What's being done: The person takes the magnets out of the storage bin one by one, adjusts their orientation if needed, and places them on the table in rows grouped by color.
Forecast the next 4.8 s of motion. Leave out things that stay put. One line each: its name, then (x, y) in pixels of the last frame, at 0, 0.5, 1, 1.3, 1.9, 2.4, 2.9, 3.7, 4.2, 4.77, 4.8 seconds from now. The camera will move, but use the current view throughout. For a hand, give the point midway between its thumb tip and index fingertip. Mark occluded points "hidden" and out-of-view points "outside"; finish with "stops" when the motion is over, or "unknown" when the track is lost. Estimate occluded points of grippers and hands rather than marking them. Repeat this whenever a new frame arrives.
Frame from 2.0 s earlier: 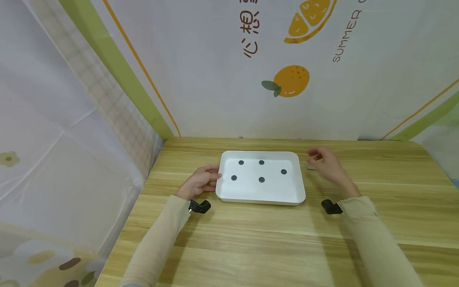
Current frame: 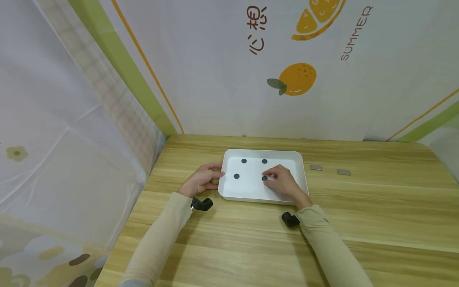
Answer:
dark round magnet: (265, 179) (265, 178) (264, 179) (265, 179) (267, 181) (267, 179) (267, 179) (270, 177) (275, 172) (284, 167) (285, 167)
right hand: (261, 179) (261, 180) (261, 182) (261, 182) (263, 184) (264, 182) (263, 181) (264, 178) (270, 174) (279, 169) (280, 169)

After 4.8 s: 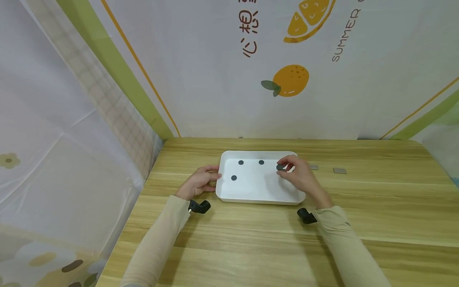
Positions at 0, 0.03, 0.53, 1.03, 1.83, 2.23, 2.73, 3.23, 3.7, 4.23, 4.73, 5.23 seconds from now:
dark round magnet: (280, 167) (280, 167) (290, 166) (301, 166) (313, 166) (311, 172) (308, 174) stops
right hand: (275, 169) (276, 169) (285, 167) (297, 166) (308, 166) (306, 172) (304, 175) stops

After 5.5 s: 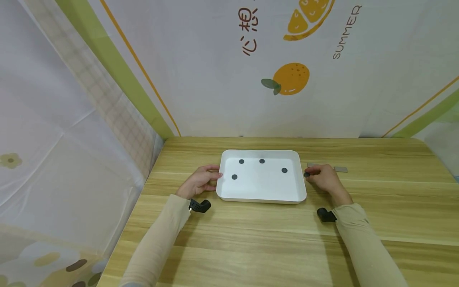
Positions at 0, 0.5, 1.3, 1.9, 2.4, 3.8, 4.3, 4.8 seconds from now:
right hand: (303, 175) (305, 164) (266, 162) (240, 174) (234, 176) (230, 179) stops

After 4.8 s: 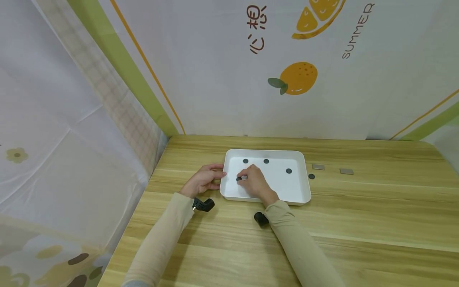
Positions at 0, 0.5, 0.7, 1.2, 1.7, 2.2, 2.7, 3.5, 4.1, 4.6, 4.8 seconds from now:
dark round magnet: (239, 179) (239, 179) (239, 180) (240, 181) (241, 183) (242, 180) (244, 178) (251, 172) (259, 169) (271, 164) (276, 162)
right hand: (234, 181) (235, 182) (235, 182) (237, 184) (238, 187) (238, 183) (240, 181) (247, 175) (254, 171) (266, 166) (271, 164)

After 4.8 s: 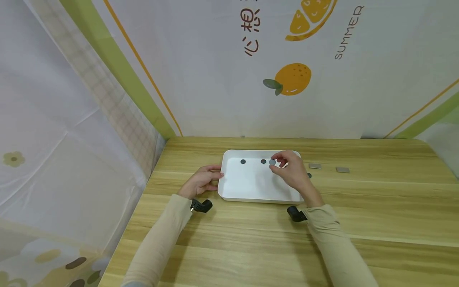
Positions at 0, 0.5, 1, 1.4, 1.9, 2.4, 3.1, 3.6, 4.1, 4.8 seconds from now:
dark round magnet: (273, 162) (283, 160) (297, 159) (305, 159) (312, 161) (318, 165) (320, 172) stops
right hand: (268, 164) (279, 162) (294, 160) (302, 160) (308, 162) (314, 165) (317, 174) stops

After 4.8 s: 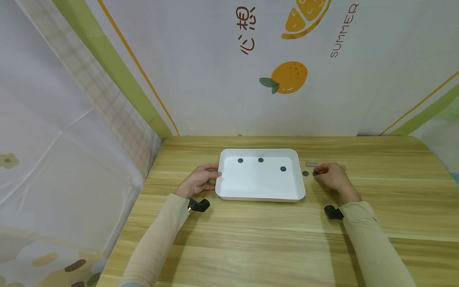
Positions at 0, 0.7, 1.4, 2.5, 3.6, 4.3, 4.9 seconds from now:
right hand: (311, 174) (312, 174) (313, 172) (285, 163) (280, 170) stops

